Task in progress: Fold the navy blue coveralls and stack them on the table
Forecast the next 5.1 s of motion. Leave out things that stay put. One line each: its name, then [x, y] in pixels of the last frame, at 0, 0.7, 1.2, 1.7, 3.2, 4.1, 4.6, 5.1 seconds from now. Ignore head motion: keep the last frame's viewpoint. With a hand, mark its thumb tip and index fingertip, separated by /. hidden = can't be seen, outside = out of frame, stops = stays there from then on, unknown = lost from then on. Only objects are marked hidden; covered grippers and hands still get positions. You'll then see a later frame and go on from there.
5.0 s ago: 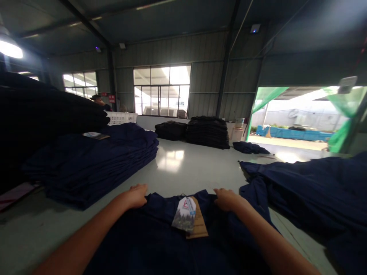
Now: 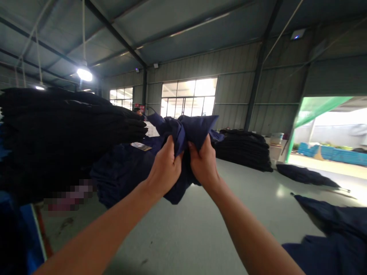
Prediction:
navy blue coverall with hang tags: [182, 149] [143, 163] [146, 155] [144, 156] [145, 156] [140, 157] stops
right hand: [189, 142]/[192, 128] [172, 148]/[179, 144] [180, 149]/[178, 144] unknown

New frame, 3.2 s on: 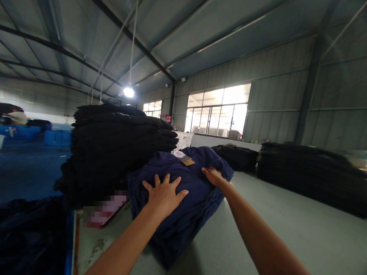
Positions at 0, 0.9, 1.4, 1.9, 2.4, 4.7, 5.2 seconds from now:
navy blue coverall with hang tags: [181, 174] [197, 169] stops
left hand: [187, 190]/[180, 178] [188, 231]/[187, 198] outside/[245, 265] unknown
right hand: [203, 168]/[204, 168] [201, 201]/[198, 183] outside/[250, 271] unknown

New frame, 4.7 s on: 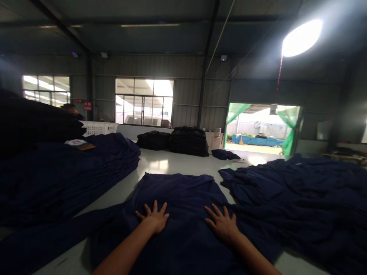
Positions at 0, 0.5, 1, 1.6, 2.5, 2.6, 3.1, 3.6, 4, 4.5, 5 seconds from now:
navy blue coverall with hang tags: [183, 222] [190, 222] [195, 217] [192, 214] [192, 213] [195, 214] [196, 218] [192, 222] [189, 219] [183, 221] [194, 221]
left hand: [167, 214]/[165, 204] [171, 210]/[169, 200] [175, 212]/[173, 210] [175, 188]/[177, 187] [191, 223]/[181, 204] [192, 212]/[183, 198] [190, 221]/[181, 205] [181, 218]/[177, 204] [154, 203]/[162, 197] [122, 202]/[124, 203] [181, 210]/[189, 214]

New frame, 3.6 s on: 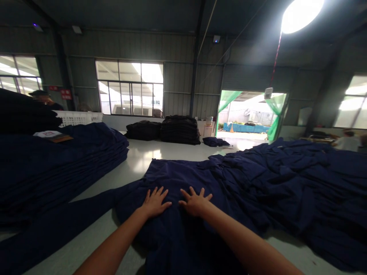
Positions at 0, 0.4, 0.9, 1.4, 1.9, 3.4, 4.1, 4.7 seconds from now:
navy blue coverall with hang tags: [181, 206] [179, 204] [173, 206] [183, 207] [178, 205] [175, 206] [174, 205] [173, 202]
left hand: [171, 203]/[167, 191] [144, 192]/[152, 185] [109, 194]/[112, 194] [170, 197]/[178, 200] [162, 192]/[166, 174] [134, 194]/[136, 195] [133, 194]/[144, 185] [154, 197]/[153, 187]
right hand: [180, 201]/[184, 190] [179, 202]/[182, 191] [182, 202]/[182, 192] [188, 189]/[189, 177] [181, 190]/[186, 173] [204, 208]/[200, 208] [211, 193]/[208, 183] [192, 197]/[193, 188]

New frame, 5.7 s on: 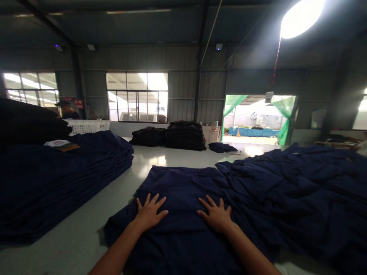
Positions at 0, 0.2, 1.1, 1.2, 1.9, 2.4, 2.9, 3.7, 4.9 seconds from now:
left hand: [167, 211]/[166, 199] [171, 222]/[169, 206] [162, 220]/[162, 203] unknown

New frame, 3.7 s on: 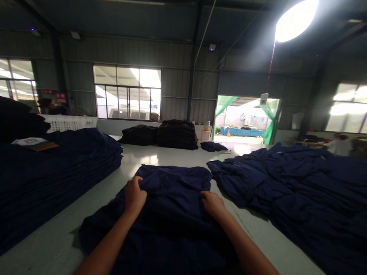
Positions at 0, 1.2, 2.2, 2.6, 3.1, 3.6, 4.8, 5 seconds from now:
navy blue coverall with hang tags: [169, 214] [167, 212] [175, 212] [178, 211] [174, 211] [176, 201] [177, 205] [178, 204]
left hand: [139, 193]/[146, 180] [148, 205]/[145, 195] [145, 215]/[156, 204] [146, 249]/[166, 239] [150, 213]/[160, 204] [140, 215]/[146, 200] [138, 221]/[152, 210] [165, 230]/[178, 223]
right hand: [203, 201]/[198, 193] [185, 212]/[189, 197] [197, 214]/[194, 195] [214, 248]/[195, 235] [209, 232]/[189, 210] [211, 212]/[205, 204] unknown

